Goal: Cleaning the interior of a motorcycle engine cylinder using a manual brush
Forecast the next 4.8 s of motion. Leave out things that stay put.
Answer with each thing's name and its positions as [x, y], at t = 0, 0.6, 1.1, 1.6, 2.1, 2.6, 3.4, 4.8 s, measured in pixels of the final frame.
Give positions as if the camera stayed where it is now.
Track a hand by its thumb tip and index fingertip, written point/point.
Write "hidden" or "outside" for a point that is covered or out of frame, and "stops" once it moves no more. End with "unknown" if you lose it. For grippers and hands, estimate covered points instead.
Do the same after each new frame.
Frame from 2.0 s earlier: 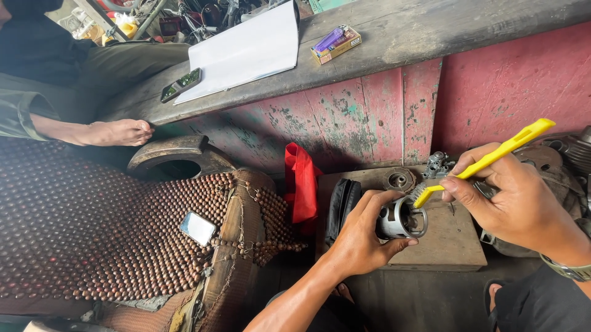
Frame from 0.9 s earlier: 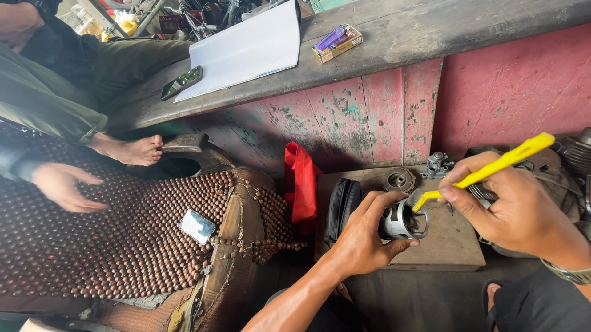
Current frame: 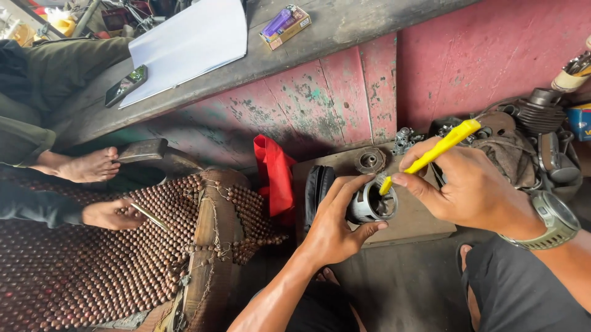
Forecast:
yellow-handled brush: [428, 157] [430, 158] [427, 165] [426, 164] [430, 156] [435, 151] [435, 148] [431, 143]
right hand: [399, 180]/[408, 164] [402, 179]/[406, 167] [401, 187]/[405, 170] [400, 187]/[402, 166] [405, 177]/[407, 156] [407, 171]/[411, 150] stops

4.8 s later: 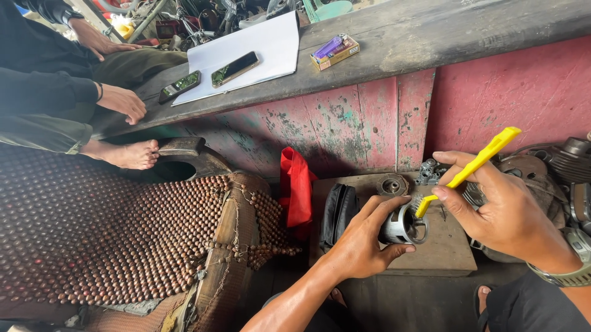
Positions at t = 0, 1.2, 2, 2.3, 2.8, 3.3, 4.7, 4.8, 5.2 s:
silver metal piston: [404, 225] [406, 229] [407, 232] [407, 232] [406, 230] [399, 220] [377, 198] stops
yellow-handled brush: [466, 172] [456, 180] [446, 183] [443, 191] [440, 200] [467, 215] [462, 187] [462, 187] [455, 191]
left hand: [415, 250]/[407, 197] [414, 254]/[409, 200] [413, 256]/[410, 203] [414, 256]/[412, 203] [414, 255]/[409, 204] [409, 244]/[400, 193] [388, 212]/[373, 176] [390, 213]/[372, 177] [393, 214]/[370, 176]
right hand: [441, 194]/[447, 179] [438, 202]/[441, 188] [435, 208]/[428, 189] [432, 214]/[425, 197] [431, 212]/[425, 199] [448, 211]/[434, 192] [459, 197]/[454, 177] [460, 194]/[456, 178] [455, 198]/[452, 184]

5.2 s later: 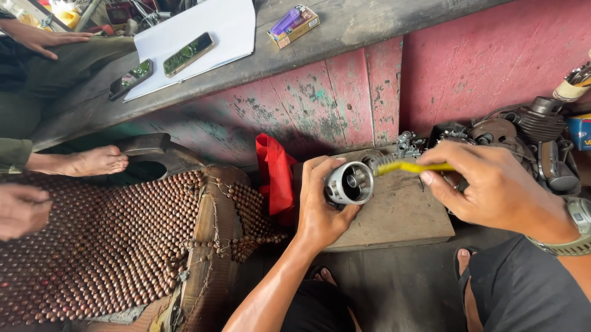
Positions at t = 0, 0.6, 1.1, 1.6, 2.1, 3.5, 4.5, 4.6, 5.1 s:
silver metal piston: [349, 184] [352, 187] [351, 187] [354, 185] [365, 173] [369, 179] [369, 180] [370, 179] [360, 173]
yellow-handled brush: [427, 168] [427, 165] [412, 183] [409, 185] [422, 180] [458, 144] [448, 169] [449, 169] [438, 185]
left hand: [367, 198]/[341, 161] [357, 202]/[345, 163] [356, 203]/[351, 164] [354, 203]/[354, 163] [365, 191]/[369, 151] [379, 195]/[366, 155] [373, 200]/[366, 147] [376, 191]/[372, 151] [366, 182]/[365, 152]
right hand: [428, 175]/[424, 162] [427, 165]/[421, 162] [412, 187]/[409, 181] [414, 191]/[412, 184] [427, 188]/[424, 178] [460, 146]/[458, 140] [427, 177]/[421, 168] [429, 176]/[423, 169] [422, 191]/[410, 184]

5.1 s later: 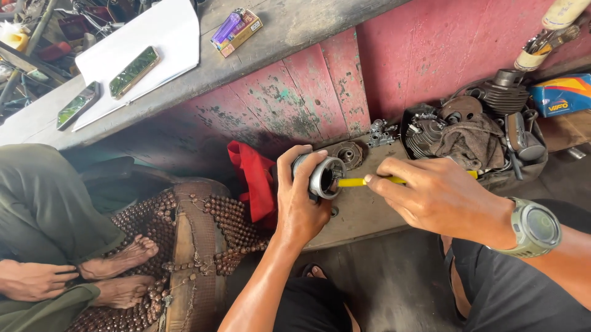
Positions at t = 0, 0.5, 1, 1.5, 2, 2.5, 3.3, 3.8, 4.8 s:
silver metal piston: [321, 176] [323, 177] [354, 155] [425, 109] [397, 132] [356, 160] [375, 165] [376, 170] [359, 160]
yellow-handled brush: [399, 179] [402, 176] [438, 161] [511, 118] [475, 152] [460, 155] [440, 164] [444, 166] [419, 168]
left hand: [331, 183]/[323, 155] [332, 185]/[327, 156] [368, 157]/[359, 130] [414, 130]/[434, 86] [393, 146]/[408, 111] [373, 161]/[359, 141] [398, 182]/[375, 135] [387, 190]/[370, 138] [380, 177]/[346, 137]
right hand: [385, 187]/[372, 181] [383, 178]/[372, 175] [416, 162]/[412, 164] [497, 112]/[488, 114] [449, 154]/[443, 148] [442, 153]/[439, 143] [421, 167]/[408, 162] [430, 176]/[406, 167] [423, 176]/[418, 155]

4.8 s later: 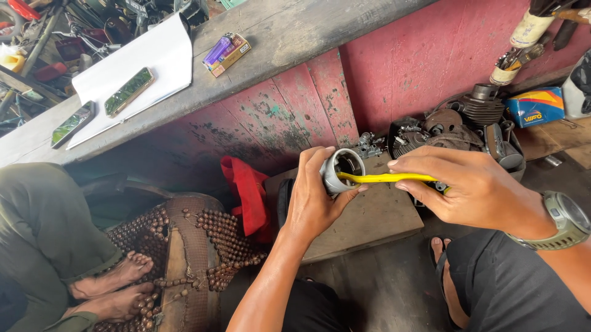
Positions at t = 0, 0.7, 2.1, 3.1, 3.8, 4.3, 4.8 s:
silver metal piston: [343, 172] [346, 175] [345, 174] [343, 176] [343, 175] [338, 168] [324, 164]
yellow-handled brush: [397, 178] [391, 184] [387, 194] [433, 198] [431, 203] [435, 195] [438, 176]
left hand: [364, 188]/[330, 150] [362, 189]/[340, 154] [364, 187]/[338, 153] [369, 188]/[339, 152] [370, 196]/[337, 142] [357, 187]/[327, 154] [297, 158]/[340, 145]
right hand: [402, 186]/[395, 166] [385, 190]/[382, 177] [383, 198]/[383, 190] [434, 207]/[445, 199] [432, 210]/[442, 203] [438, 205]/[444, 196] [447, 185]/[454, 178]

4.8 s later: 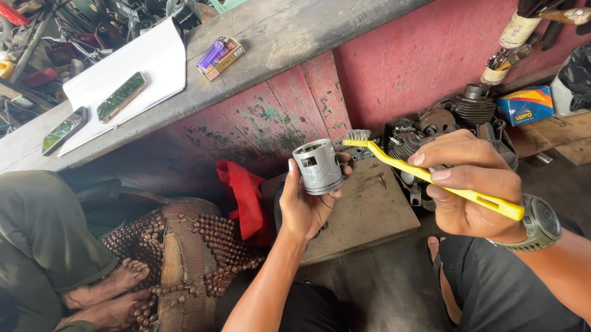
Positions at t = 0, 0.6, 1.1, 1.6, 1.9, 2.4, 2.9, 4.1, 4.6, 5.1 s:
silver metal piston: [319, 167] [319, 171] [330, 174] [331, 174] [332, 175] [332, 175] [329, 176] [328, 177] [329, 177] [324, 175]
yellow-handled brush: [429, 176] [411, 189] [412, 169] [409, 152] [410, 155] [396, 193] [413, 156] [409, 154] [407, 176] [379, 238]
left hand: [292, 161]/[334, 147] [293, 163]/[333, 150] [313, 169]/[335, 156] [317, 169]/[337, 162] [321, 172]/[330, 158] [321, 168]/[330, 163] [320, 174]/[324, 159] [322, 178]/[321, 157] [321, 174]/[325, 159] [313, 168]/[325, 165]
right hand: [439, 185]/[445, 178] [420, 196]/[422, 189] [401, 181]/[407, 167] [395, 168]/[400, 148] [397, 170]/[399, 155] [388, 196]/[380, 193] [395, 170]/[401, 157] [389, 169]/[389, 156] [380, 186]/[384, 177] [373, 220]/[369, 222]

